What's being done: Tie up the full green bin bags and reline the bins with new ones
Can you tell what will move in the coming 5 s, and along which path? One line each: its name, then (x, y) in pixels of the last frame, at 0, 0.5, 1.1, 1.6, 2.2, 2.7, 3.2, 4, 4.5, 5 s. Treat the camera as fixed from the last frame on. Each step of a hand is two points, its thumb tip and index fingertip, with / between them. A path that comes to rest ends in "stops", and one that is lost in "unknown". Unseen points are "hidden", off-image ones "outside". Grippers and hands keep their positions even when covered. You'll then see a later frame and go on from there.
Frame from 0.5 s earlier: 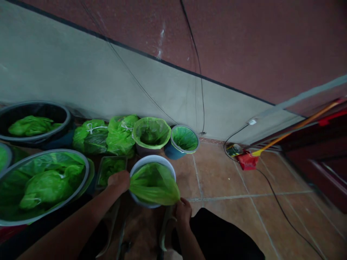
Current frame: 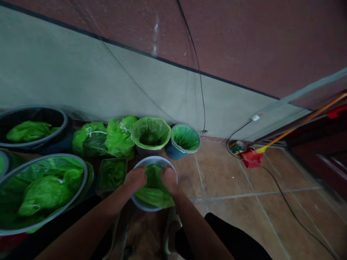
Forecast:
green plastic bin bag: (153, 188) (154, 188) (158, 190) (160, 184) (159, 182) (160, 182) (166, 188) (156, 174) (151, 183) (150, 188)
left hand: (145, 175)/(144, 171) (145, 174)/(144, 169) (149, 168)/(151, 159) (146, 161)/(147, 163) (138, 163)/(142, 164) (148, 170)/(149, 155) (153, 169)/(164, 156) (129, 171)/(131, 172) (126, 172)/(128, 173) (151, 172)/(154, 163)

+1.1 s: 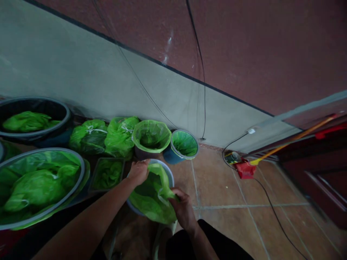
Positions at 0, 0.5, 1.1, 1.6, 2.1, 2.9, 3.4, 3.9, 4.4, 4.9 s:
green plastic bin bag: (155, 194) (158, 188) (157, 185) (158, 186) (164, 193) (154, 178) (148, 186) (148, 191) stops
left hand: (148, 170)/(150, 162) (146, 164)/(147, 165) (138, 165)/(141, 166) (147, 173)/(149, 158) (152, 172)/(165, 160) (128, 172)/(129, 173) (124, 172)/(126, 174) (150, 175)/(153, 166) (141, 168)/(145, 171) (138, 169)/(144, 168)
right hand: (168, 197)/(167, 197) (174, 173)/(177, 162) (174, 165)/(170, 165) (167, 168)/(164, 169) (159, 176)/(156, 178) (160, 178)/(161, 179) (161, 165)/(161, 167) (153, 169)/(150, 167) (164, 173)/(165, 168) (167, 168)/(165, 168)

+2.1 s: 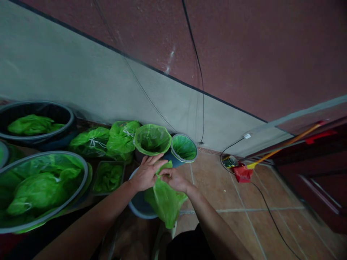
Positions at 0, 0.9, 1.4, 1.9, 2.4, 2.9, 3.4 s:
green plastic bin bag: (166, 195) (155, 181) (150, 189) (150, 194) stops
left hand: (155, 174)/(167, 163) (130, 175)/(131, 176) (127, 175)/(128, 177) (153, 178)/(155, 169) (143, 171)/(147, 174) (141, 172)/(146, 171) (137, 169)/(140, 170)
right hand: (162, 179)/(159, 181) (161, 181)/(162, 182) (162, 169)/(163, 170) (155, 172)/(152, 171) (166, 176)/(167, 171) (168, 171)/(166, 171) (168, 175)/(166, 172)

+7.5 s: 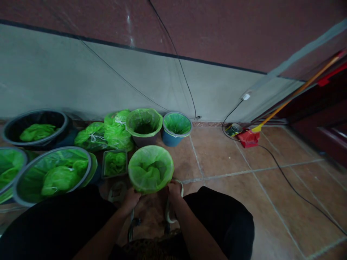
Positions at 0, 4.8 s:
left hand: (141, 195)/(142, 193) (139, 156)/(136, 145)
right hand: (167, 184)/(166, 182) (164, 158)/(168, 150)

